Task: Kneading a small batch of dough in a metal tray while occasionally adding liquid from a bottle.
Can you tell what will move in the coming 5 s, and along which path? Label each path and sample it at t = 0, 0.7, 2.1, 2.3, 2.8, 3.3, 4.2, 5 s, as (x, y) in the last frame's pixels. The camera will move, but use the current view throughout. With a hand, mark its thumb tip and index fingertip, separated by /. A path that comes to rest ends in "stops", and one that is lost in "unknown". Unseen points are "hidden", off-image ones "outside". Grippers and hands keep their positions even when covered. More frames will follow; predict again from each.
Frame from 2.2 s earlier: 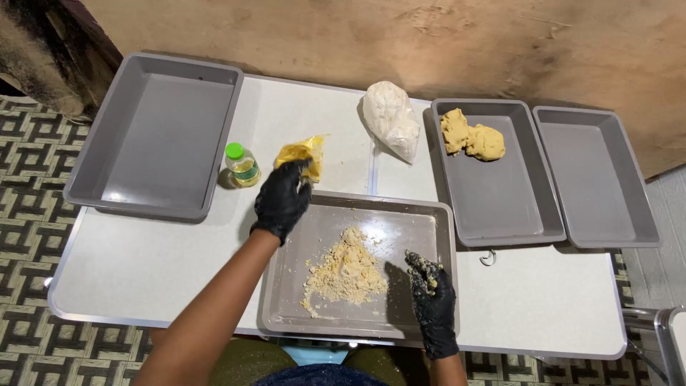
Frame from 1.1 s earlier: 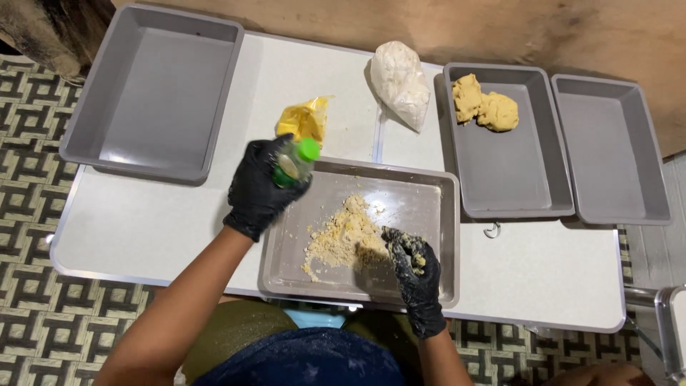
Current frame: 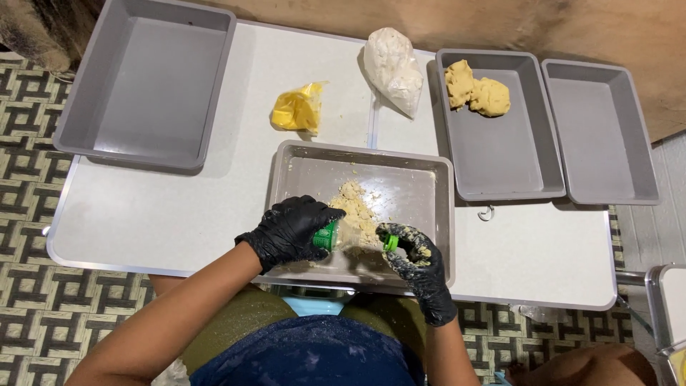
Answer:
small clear oil bottle with green label: (334, 236) (320, 222) (337, 219) (316, 189) (252, 128) (257, 134) stops
green bottle cap: (391, 242) (400, 241) (369, 217) (333, 183) (248, 111) stops
crumbly batch of dough: (353, 214) (353, 214) (353, 214) (353, 214) (353, 214) (353, 214) (317, 208) (324, 208)
left hand: (325, 256)/(338, 217) (331, 214)/(317, 202) (342, 233)/(349, 198) (331, 208)/(329, 167) (273, 133)/(252, 114) (279, 214)/(258, 177) (288, 232)/(267, 201) (292, 231)/(270, 200)
right hand: (378, 251)/(390, 222) (387, 251)/(399, 226) (364, 232)/(377, 206) (382, 231)/(394, 208) (369, 259)/(378, 234) (401, 230)/(394, 220) (325, 237)/(341, 205) (336, 213)/(352, 191)

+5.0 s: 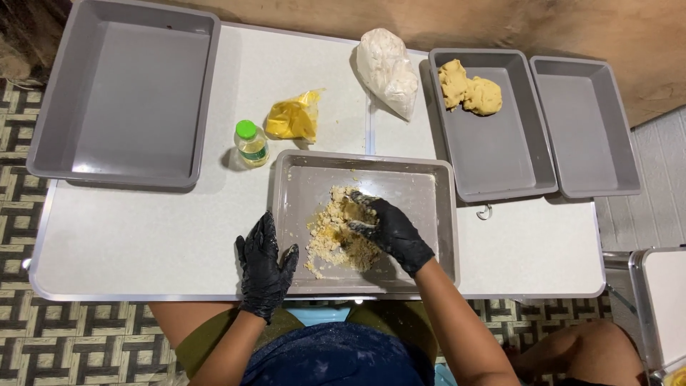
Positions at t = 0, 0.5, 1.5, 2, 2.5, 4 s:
crumbly batch of dough: (341, 232) (364, 224) (346, 235) (349, 232) (347, 224) (337, 231)
left hand: (297, 246)/(272, 216) (296, 250)/(273, 215) (279, 244)/(269, 216) stops
right hand: (341, 225)/(355, 200) (372, 217)/(355, 196) (313, 206)/(314, 201) (332, 244)/(334, 232) (336, 233)/(332, 229) (330, 226)/(329, 221)

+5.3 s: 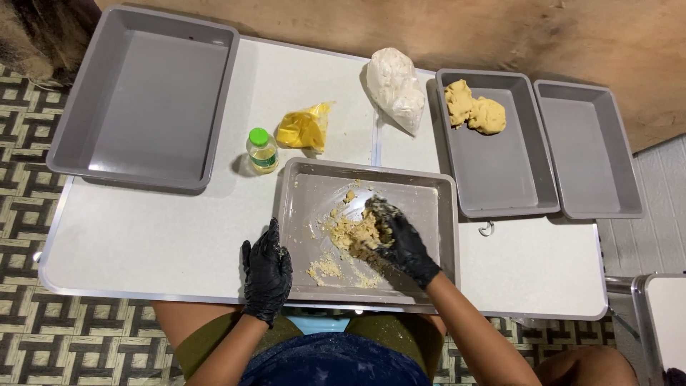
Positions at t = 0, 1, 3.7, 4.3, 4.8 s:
crumbly batch of dough: (355, 231) (351, 229) (367, 237) (367, 237) (348, 231)
clear plastic bag of flour: (396, 89) (396, 89) (548, 260) stops
left hand: (286, 252)/(276, 223) (286, 251)/(278, 224) (612, 254)/(603, 270) (394, 220)/(393, 202) (288, 242)/(294, 213)
right hand: (377, 246)/(380, 205) (346, 229)/(356, 204) unknown

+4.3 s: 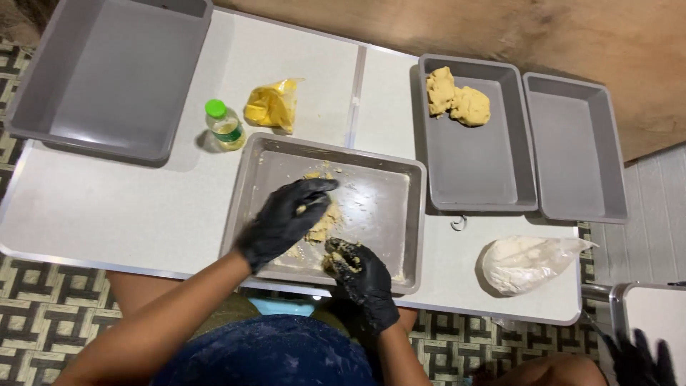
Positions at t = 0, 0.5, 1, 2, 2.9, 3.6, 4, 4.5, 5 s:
crumbly batch of dough: (322, 222) (308, 216) (297, 230) (293, 226) (297, 224) (303, 219) (288, 228) (299, 226) (301, 217)
left hand: (340, 204)/(340, 186) (241, 222)/(249, 193) (246, 230)/(253, 196) (243, 230)/(246, 195) (240, 232)/(245, 195) (237, 233)/(244, 195) (233, 231)/(232, 194) (231, 224)/(222, 194) (233, 220)/(226, 200)
right hand: (320, 261)/(332, 244) (330, 175)/(327, 168) (289, 237)/(295, 234) (313, 195)/(319, 177) (315, 220)/(327, 196) (288, 230)/(290, 224) (297, 217)/(297, 202) (268, 166)/(273, 156) (277, 233)/(281, 221)

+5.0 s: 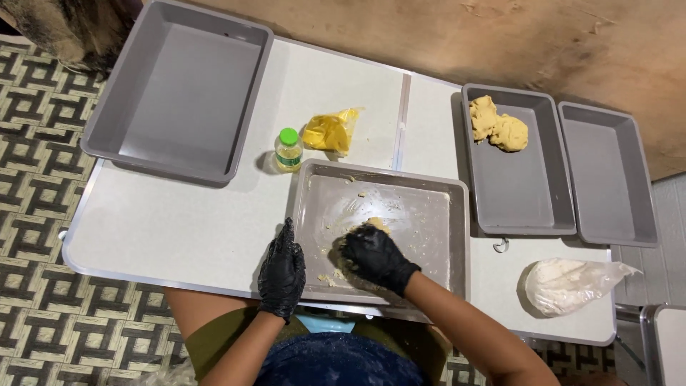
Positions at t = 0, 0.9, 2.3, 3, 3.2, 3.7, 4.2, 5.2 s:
crumbly batch of dough: (359, 240) (338, 220) (339, 218) (376, 223) (374, 226) (335, 206) (352, 232) (341, 248)
left hand: (301, 244)/(292, 224) (305, 249)/(300, 240) (306, 245)/(299, 236) (304, 247)/(297, 238) (306, 244)/(298, 235) (307, 241)/(301, 234) (310, 244)/(303, 232) (306, 249)/(299, 235)
right hand: (337, 256)/(339, 244) (332, 230)/(339, 208) (331, 221)/(341, 215) (380, 226)/(384, 203) (397, 211)/(404, 198) (319, 209)/(326, 191) (348, 237)/(352, 219) (345, 260)/(345, 240)

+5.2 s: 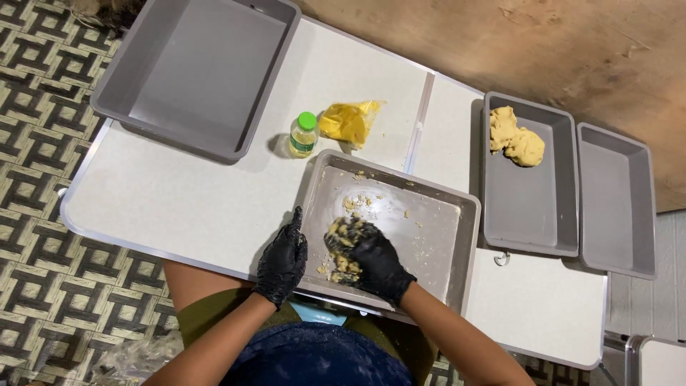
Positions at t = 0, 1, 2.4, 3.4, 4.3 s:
crumbly batch of dough: (344, 240) (368, 236) (375, 238) stops
right hand: (347, 253)/(349, 232) (387, 244)/(386, 226) (404, 290)/(406, 275) (335, 289)/(341, 279) (441, 249)/(429, 243)

